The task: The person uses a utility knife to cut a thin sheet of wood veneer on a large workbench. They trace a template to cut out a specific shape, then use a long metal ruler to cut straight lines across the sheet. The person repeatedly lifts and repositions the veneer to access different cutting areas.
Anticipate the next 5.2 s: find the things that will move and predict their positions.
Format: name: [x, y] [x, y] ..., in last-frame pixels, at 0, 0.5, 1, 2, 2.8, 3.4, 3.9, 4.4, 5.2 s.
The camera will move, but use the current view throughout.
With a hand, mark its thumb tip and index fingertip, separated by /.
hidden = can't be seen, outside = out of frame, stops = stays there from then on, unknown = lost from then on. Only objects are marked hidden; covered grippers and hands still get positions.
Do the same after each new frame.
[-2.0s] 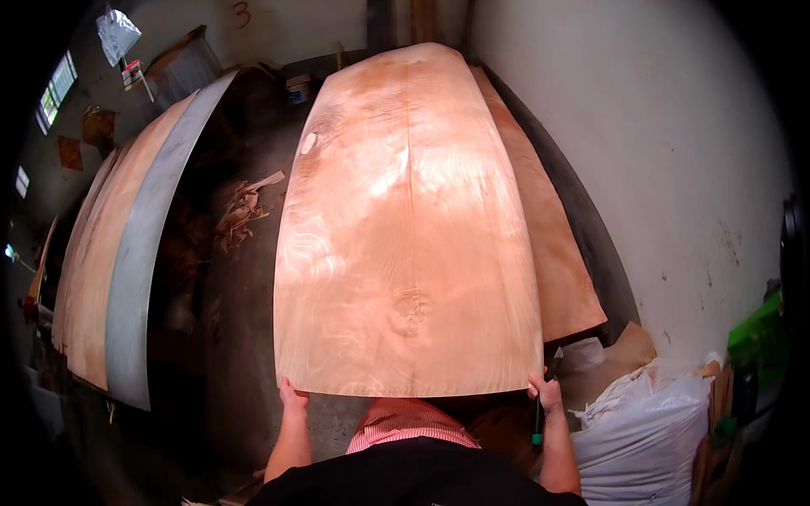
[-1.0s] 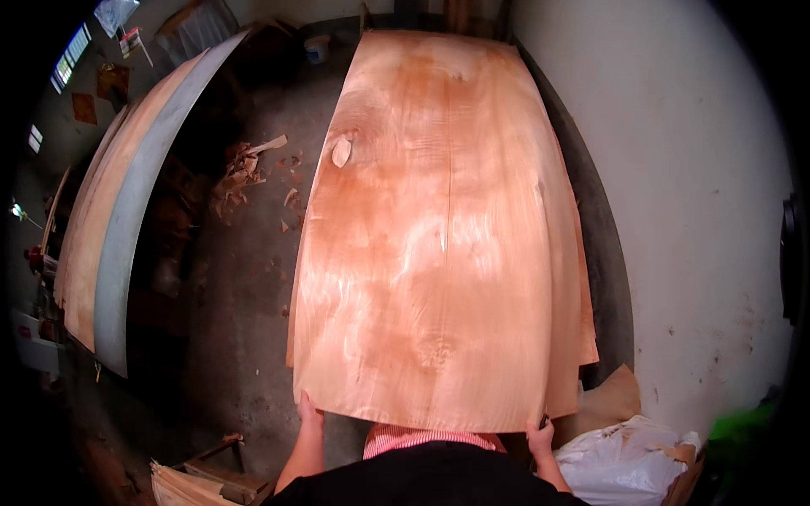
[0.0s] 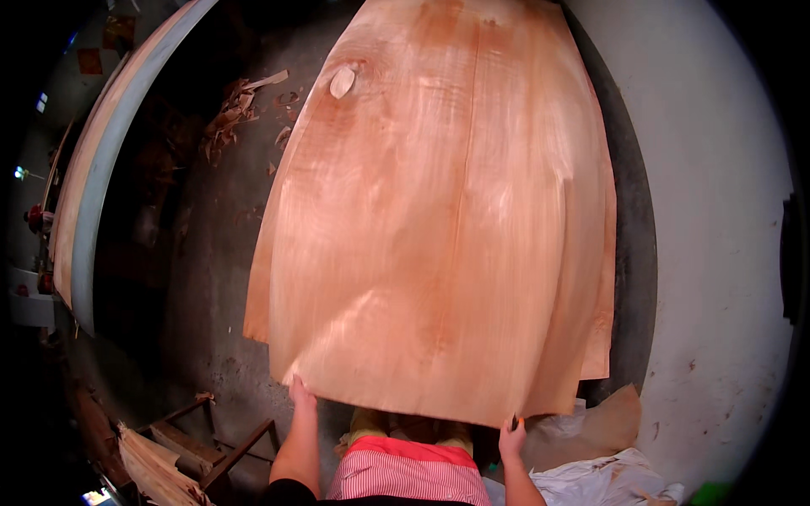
large veneer sheet with oval patch: [430, 196] [418, 184] [392, 219] [386, 229] [394, 214] [399, 222] [406, 289] [439, 226] [451, 152]
long black rod with green end: hidden [509, 428] [524, 421] [523, 420] [520, 422] [509, 421] [507, 418] [545, 431] [589, 416]
black utility knife: [514, 424] [527, 388] [540, 384] [540, 382] [534, 387] [524, 386] [521, 387] hidden hidden
left hand: [294, 374]/[297, 372] [307, 342]/[308, 341] [262, 336]/[265, 331] [274, 336]/[277, 338] [273, 343]/[277, 341] [279, 350]/[282, 353] [322, 354]/[335, 352] [355, 378]/[337, 376] [400, 417]/[392, 395]
right hand: [506, 422]/[515, 420] [520, 386]/[527, 385] [530, 383]/[543, 380] [525, 382]/[543, 379] [525, 389]/[540, 384] [513, 388]/[533, 376] [511, 386]/[528, 385] [532, 455]/[538, 458] [586, 431]/[588, 434]

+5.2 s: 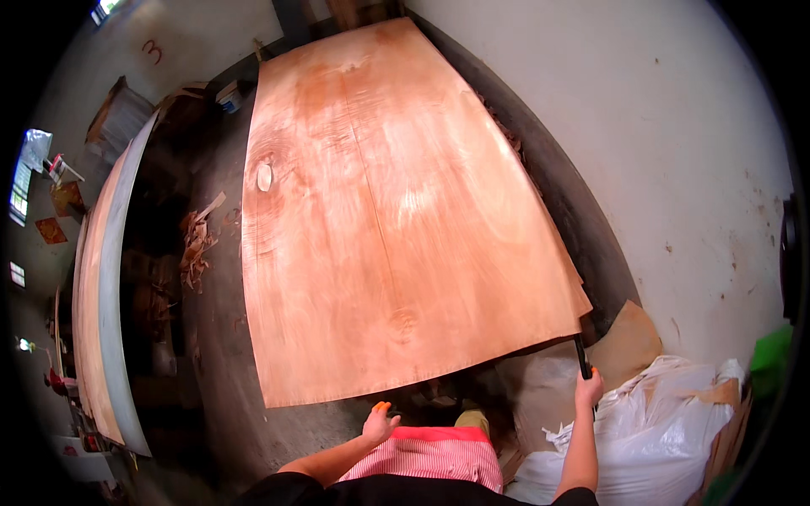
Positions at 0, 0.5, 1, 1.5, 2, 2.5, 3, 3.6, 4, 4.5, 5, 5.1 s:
large veneer sheet with knot hole: [94, 278] [94, 278] [94, 278] [94, 278] [94, 278] [94, 278] [94, 278] [94, 278] [91, 372] [79, 386] [84, 372] [85, 372]
long black rod with green end: [581, 354] [495, 230] [422, 230] [386, 242] [289, 265] [162, 280] [104, 302] [94, 311] stops
black utility knife: hidden hidden hidden hidden hidden [215, 366] [140, 346] [125, 353] stops
left hand: [398, 418]/[387, 404] [346, 423]/[337, 406] [341, 439]/[331, 425] [313, 457]/[302, 447] [252, 469]/[246, 460] [216, 461]/[216, 458] [165, 446]/[167, 443] [134, 435]/[130, 441] [124, 438]/[130, 445] [97, 432]/[99, 430] [127, 453]/[129, 450] [133, 456]/[135, 452]
right hand: [584, 369]/[590, 371] [520, 410]/[531, 413] [483, 420]/[496, 414] [458, 443]/[462, 438] [354, 425]/[360, 428] [213, 374]/[216, 375] [139, 353]/[144, 355] [129, 360]/[132, 361] stops

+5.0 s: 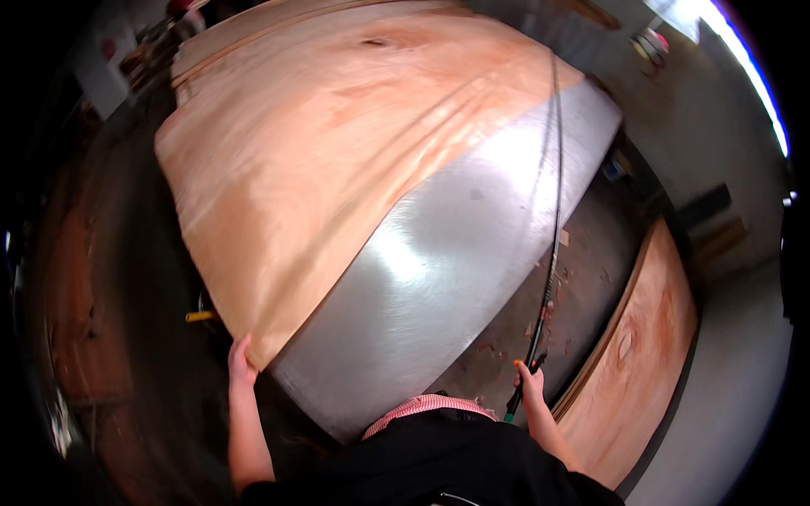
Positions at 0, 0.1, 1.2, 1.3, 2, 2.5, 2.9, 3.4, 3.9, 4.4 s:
large veneer sheet with knot hole: [342, 133] [339, 132] [353, 135] [353, 135] [353, 135] [353, 135] [353, 135] [353, 135] [353, 135] [394, 146]
long black rod with green end: [556, 240] [558, 247] [458, 185] [440, 192] [411, 153] [400, 121] stops
black utility knife: [538, 363] [540, 364] [447, 368] [459, 366] [509, 344] [564, 308] [579, 252] [534, 164] [530, 140] [544, 128]
left hand: [245, 337]/[249, 326] [251, 349]/[254, 339] [353, 334]/[346, 338] [336, 345]/[330, 348] [318, 325]/[300, 317] [517, 327]/[509, 320] [552, 247]/[546, 242] [541, 196]/[541, 199] [488, 170]/[492, 169] [490, 168]/[492, 170]
right hand: [521, 363]/[518, 364] [523, 364]/[520, 365] [443, 373]/[439, 360] [457, 374]/[455, 361] [510, 352]/[512, 341] [571, 317]/[566, 306] [587, 260]/[585, 254] [541, 169]/[539, 166] [538, 145]/[536, 141] [538, 116]/[537, 122]

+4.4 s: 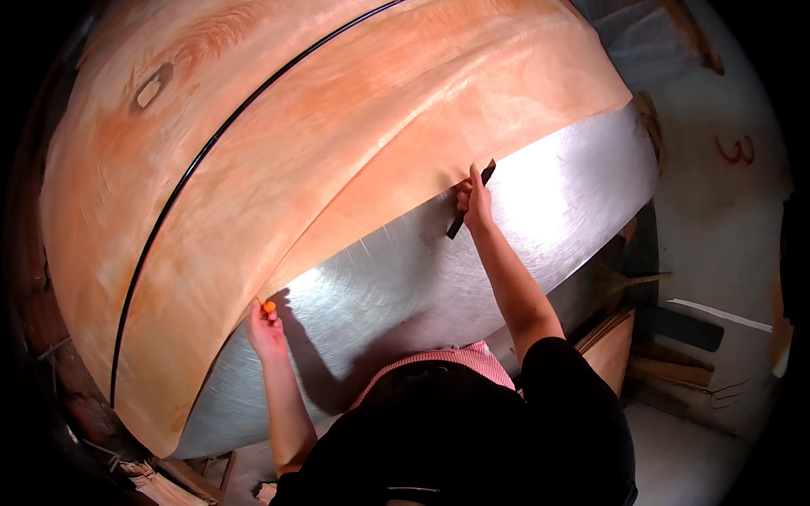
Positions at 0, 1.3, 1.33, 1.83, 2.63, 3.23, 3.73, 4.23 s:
large veneer sheet with knot hole: [253, 133] [262, 117] [261, 116] [285, 160] [303, 180] [303, 180] [264, 205] [267, 209]
long black rod with green end: [218, 134] [218, 134] [218, 134] [218, 134] [218, 134] [338, 240] [280, 278] [274, 258]
black utility knife: [471, 199] [527, 194] [527, 199] [532, 320] [507, 334] [419, 295] [360, 265] [372, 296]
left hand: [254, 301]/[260, 302] [253, 370]/[258, 362] [253, 372]/[258, 363] [297, 420]/[299, 410] [286, 382]/[307, 371] [230, 364]/[239, 349] [190, 365]/[202, 351] [181, 334]/[192, 324]
right hand: [474, 168]/[464, 180] [524, 171]/[522, 178] [525, 177]/[523, 184] [542, 301]/[539, 302] [504, 340]/[501, 336] [415, 297]/[402, 288] [344, 261]/[331, 244] [363, 291]/[355, 278]

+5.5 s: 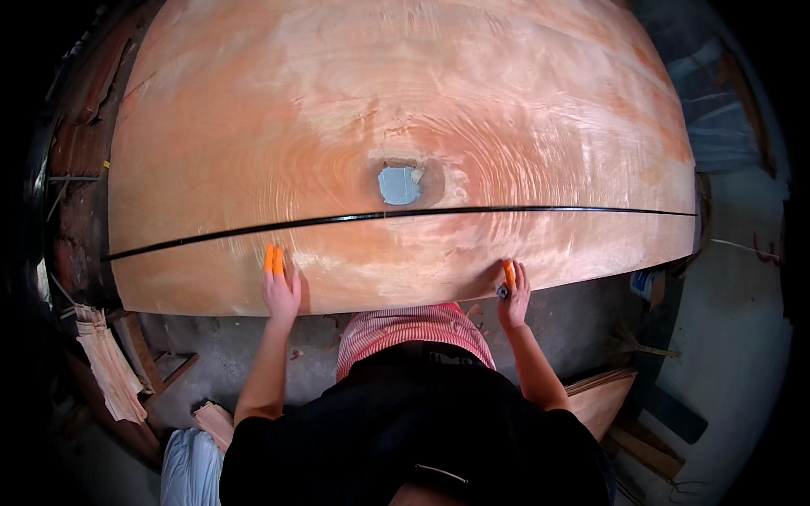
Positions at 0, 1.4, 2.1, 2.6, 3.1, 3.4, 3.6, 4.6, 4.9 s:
large veneer sheet with knot hole: [399, 145] [400, 164] [371, 81] stops
black utility knife: [505, 288] [432, 310] hidden hidden hidden hidden hidden [196, 359] [232, 363]
small veneer piece with oval cutouts: [110, 364] [110, 364] [110, 364] [110, 364] [110, 364] [110, 364] [110, 364] [96, 365] [68, 376]
left hand: [295, 275]/[279, 252] [317, 315]/[308, 291] [290, 409]/[279, 396] [248, 409]/[248, 401] [201, 389]/[203, 385] [168, 383]/[173, 383] [144, 378]/[148, 378] [98, 381]/[100, 382] [81, 402]/[82, 400]
right hand: [508, 285]/[511, 264] [442, 302]/[444, 283] [402, 377]/[402, 370] [334, 369]/[340, 363] [244, 324]/[250, 318] [209, 300]/[212, 299] [206, 302]/[213, 297] [196, 365]/[199, 359] [224, 360]/[227, 355]

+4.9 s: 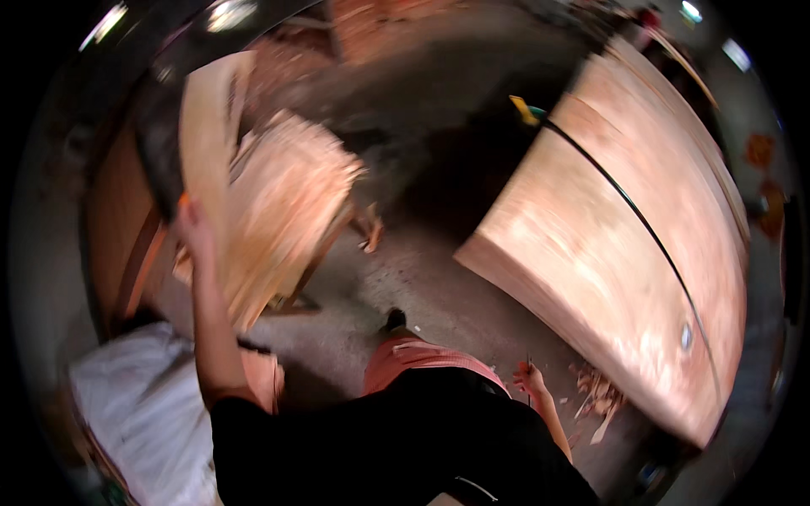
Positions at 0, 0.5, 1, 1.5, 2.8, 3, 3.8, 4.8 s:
black utility knife: [529, 377] [525, 439] [585, 435] [635, 427] [665, 344] [675, 350] [678, 318] [682, 366]
small veneer piece with oval cutouts: [209, 145] [424, 105] [635, 166] [670, 283] [667, 301] [667, 301] [665, 300] [669, 306]
left hand: [192, 201]/[193, 200] [446, 150]/[434, 144] [646, 198]/[642, 192] [678, 309]/[678, 308] [674, 321]/[676, 304] [674, 325]/[676, 304] [675, 325]/[675, 304] [677, 330]/[682, 318]
right hand: [518, 369]/[515, 366] [524, 438]/[521, 436] [562, 447]/[559, 447] [633, 426]/[632, 422] [668, 353]/[664, 352] [681, 357]/[676, 349] [686, 322]/[680, 321] [681, 365]/[679, 363]

